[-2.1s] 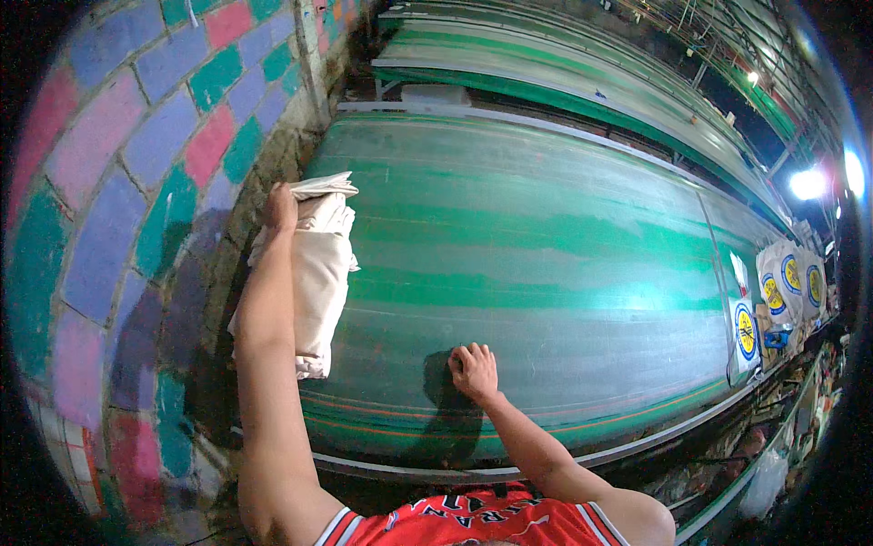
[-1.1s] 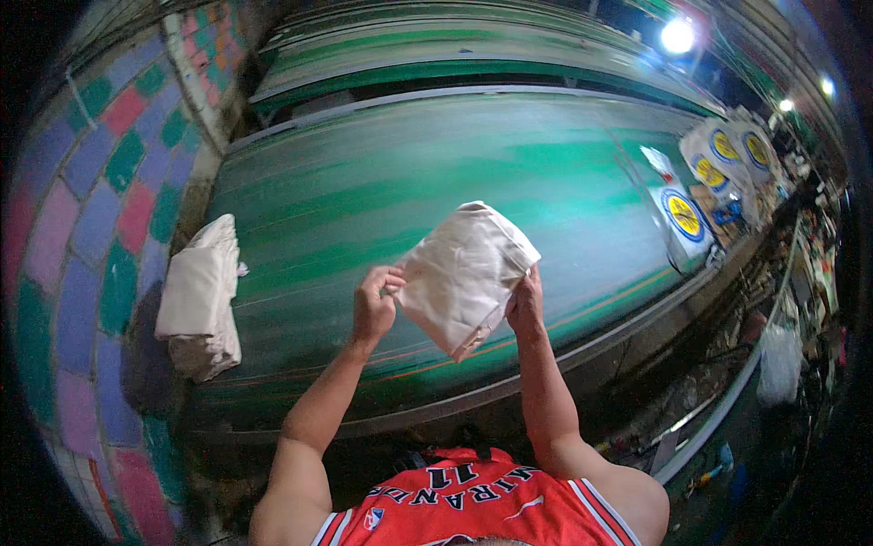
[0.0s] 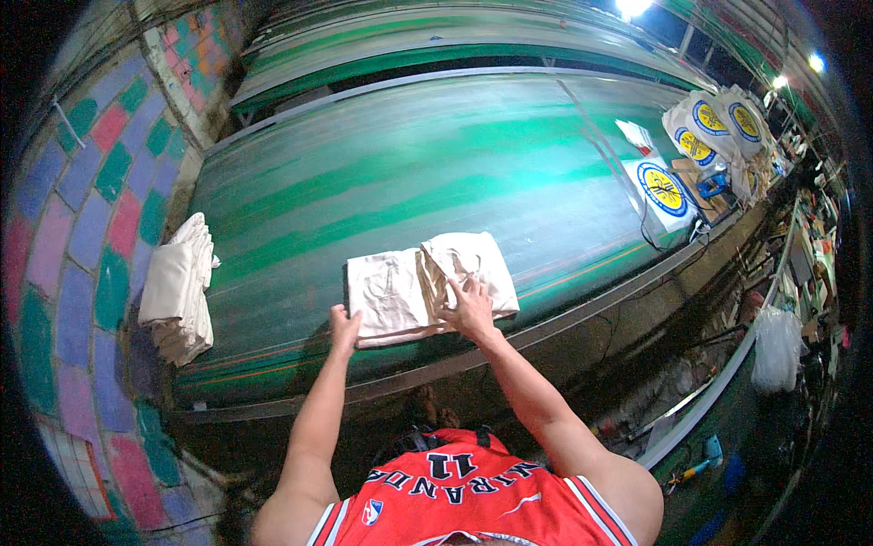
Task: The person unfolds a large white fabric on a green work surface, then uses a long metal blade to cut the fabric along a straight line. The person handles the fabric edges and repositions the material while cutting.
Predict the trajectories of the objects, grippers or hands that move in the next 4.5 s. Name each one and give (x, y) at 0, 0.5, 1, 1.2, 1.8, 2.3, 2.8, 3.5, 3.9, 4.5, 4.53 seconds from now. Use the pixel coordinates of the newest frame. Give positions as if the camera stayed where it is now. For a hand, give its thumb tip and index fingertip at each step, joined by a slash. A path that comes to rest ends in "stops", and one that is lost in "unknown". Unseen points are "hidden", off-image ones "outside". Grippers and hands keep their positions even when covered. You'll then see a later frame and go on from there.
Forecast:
large cream-white fabric with drawstring: (428, 287) (413, 279) (402, 292) (404, 293) (397, 288) (376, 261) (370, 282) (383, 266) (391, 269) (398, 275) (399, 275)
left hand: (361, 311)/(344, 308) (323, 298)/(318, 286) (318, 333)/(305, 326) (309, 334)/(302, 336) (274, 307)/(273, 318) (264, 234)/(254, 227) (412, 297)/(389, 277) (445, 306)/(434, 293) (423, 361)/(403, 339) (475, 337)/(459, 317) (476, 337)/(460, 318)
right hand: (446, 309)/(454, 281) (524, 227)/(523, 222) (488, 284)/(488, 256) (481, 293)/(477, 271) (488, 291)/(489, 286) (496, 146)/(498, 136) (462, 279)/(465, 264) (450, 307)/(432, 268) (488, 283)/(484, 276) (463, 310)/(459, 300) (465, 309)/(461, 298)

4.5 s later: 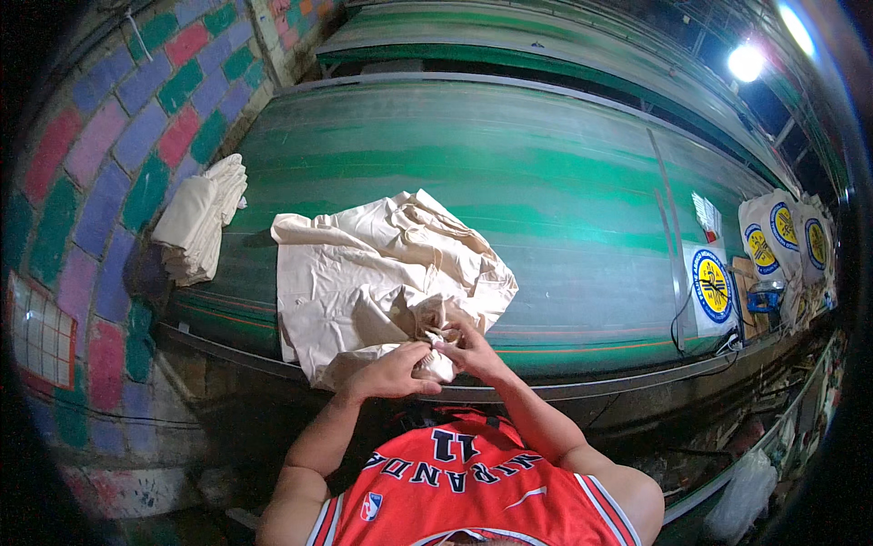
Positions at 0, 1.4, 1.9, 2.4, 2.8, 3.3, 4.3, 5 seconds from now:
large cream-white fabric with drawstring: (387, 287) (400, 306) (415, 309) (446, 290) (439, 289) (449, 307) (455, 295) (457, 308)
left hand: (435, 380)/(430, 354) (486, 348)/(470, 333) (406, 323)/(404, 326) (353, 358)/(342, 355) (445, 261)/(421, 242) (353, 329)/(350, 327) (245, 256)/(240, 251) (384, 298)/(376, 288)
right hand: (441, 345)/(445, 331) (492, 350)/(490, 346) (567, 307)/(565, 299) (597, 314)/(604, 312) (524, 267)/(541, 241) (574, 301)/(579, 298) (687, 279)/(689, 270) (577, 292)/(578, 281)

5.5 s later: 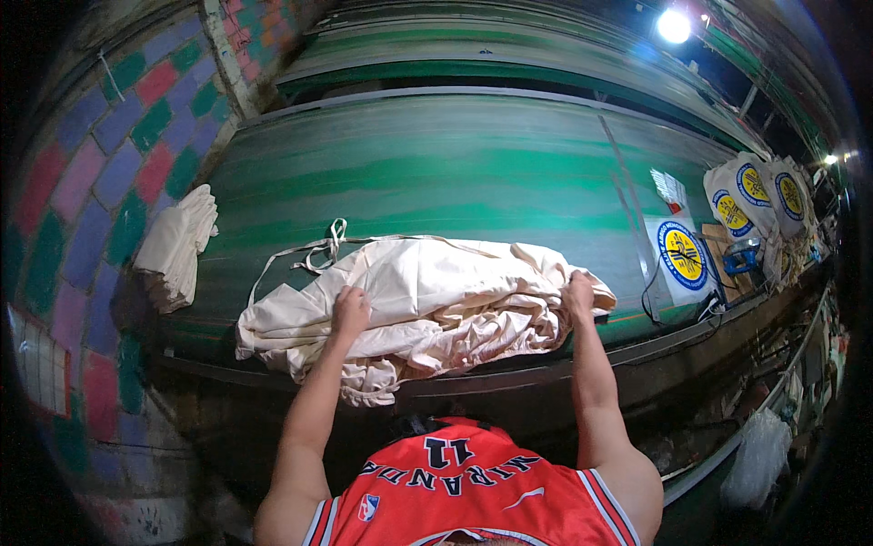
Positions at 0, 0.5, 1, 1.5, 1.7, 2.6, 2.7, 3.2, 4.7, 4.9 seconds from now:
large cream-white fabric with drawstring: (420, 308) (421, 305) (420, 313) (416, 319) (418, 317) (414, 322) (413, 326) (421, 323) stops
left hand: (365, 300)/(363, 296) (490, 316)/(496, 290) (466, 299)/(433, 245) (466, 324)/(447, 281) (475, 362)/(488, 349) (431, 350)/(427, 338) (456, 337)/(454, 325) (442, 317)/(447, 319) (347, 274)/(356, 260) (325, 263)/(351, 258)
right hand: (569, 283)/(572, 278) (510, 282)/(516, 279) (498, 294)/(492, 296) (491, 303)/(491, 294) (513, 296)/(511, 282) (498, 302)/(487, 308) (476, 317)/(465, 321) (483, 313)/(476, 318) (575, 281)/(569, 270) (535, 335)/(523, 294)

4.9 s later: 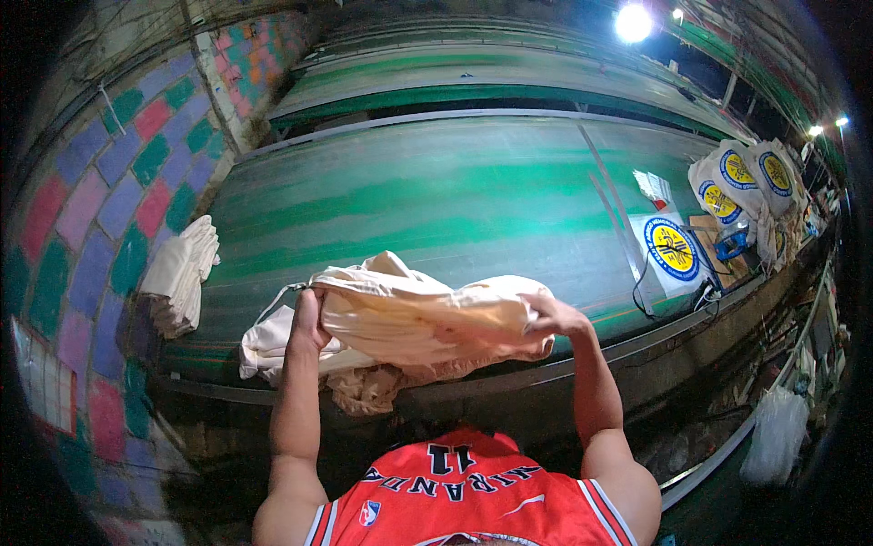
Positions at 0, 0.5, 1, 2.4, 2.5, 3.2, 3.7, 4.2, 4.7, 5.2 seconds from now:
large cream-white fabric with drawstring: (412, 324) (412, 324) (419, 318) (394, 342) (396, 344) (397, 302) (422, 307) (429, 233) (448, 282) (376, 309)
left hand: (320, 278)/(344, 273) (325, 323)/(335, 305) (340, 349)/(354, 324) (312, 312)/(334, 296) (321, 336)/(340, 309) (299, 216)/(321, 215) (337, 306)/(343, 277) (323, 191)/(322, 182) (348, 279)/(364, 271) (272, 246)/(259, 210)
right hand: (520, 332)/(507, 296) (528, 275)/(519, 271) (554, 255)/(550, 245) (480, 319)/(477, 312) (487, 304)/(482, 300) (478, 320)/(461, 272) (501, 226)/(498, 217) (572, 182)/(573, 173) (558, 234)/(553, 223) (459, 338)/(453, 333)

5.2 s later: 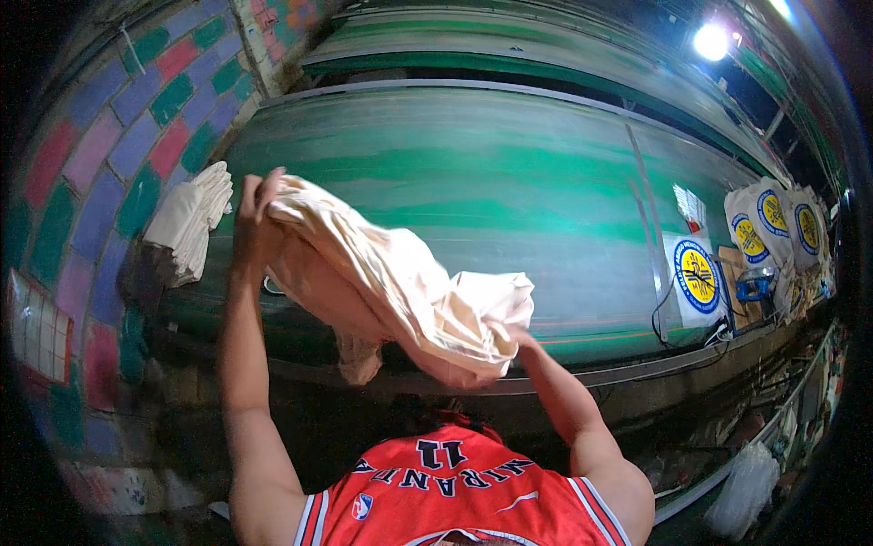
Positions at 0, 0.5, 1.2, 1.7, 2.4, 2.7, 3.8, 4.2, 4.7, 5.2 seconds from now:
large cream-white fabric with drawstring: (393, 292) (417, 347) (427, 232) (427, 294) (423, 99) (440, 166) (445, 178) (438, 186) (440, 193) (435, 192)
left hand: (286, 212)/(275, 172) (308, 313)/(322, 310) (279, 268)/(286, 268) (292, 337)/(292, 333) (247, 157)/(246, 146) (275, 245)/(286, 258) (364, 257)/(365, 248) (299, 274)/(295, 257) (327, 265)/(332, 244) (324, 254)/(321, 258)
right hand: (473, 330)/(467, 322) (520, 304)/(520, 296) (566, 240)/(571, 233) (540, 343)/(535, 330) (600, 134)/(601, 116) (591, 250)/(600, 229) (541, 263)/(530, 256) (529, 265)/(521, 261) (525, 285)/(516, 282) (445, 290)/(438, 306)

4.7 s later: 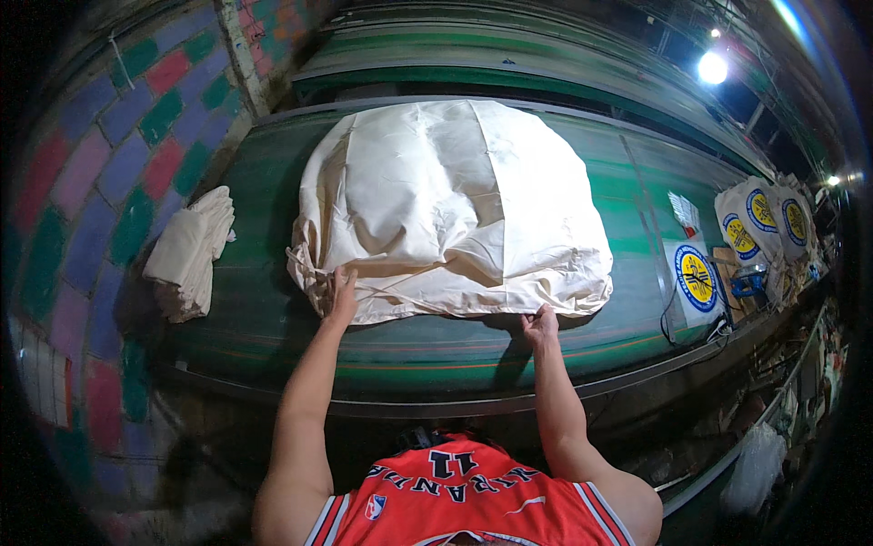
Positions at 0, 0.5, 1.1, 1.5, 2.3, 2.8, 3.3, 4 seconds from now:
large cream-white fabric with drawstring: (452, 213) (451, 214) (452, 217) (466, 221) (466, 221) (466, 221) (465, 223) (456, 253)
left hand: (347, 294)/(351, 272) (354, 287)/(349, 290) (284, 356)/(278, 360) (386, 445)/(384, 433) (410, 377)/(413, 370) (450, 442)/(453, 436) (376, 329)/(377, 313) (350, 363)/(347, 361)
right hand: (545, 302)/(538, 299) (477, 314)/(470, 330) (506, 276)/(510, 277) (503, 363)/(497, 366) (520, 380)/(519, 374) (471, 409)/(459, 397) (547, 322)/(544, 316) (545, 355)/(547, 352)

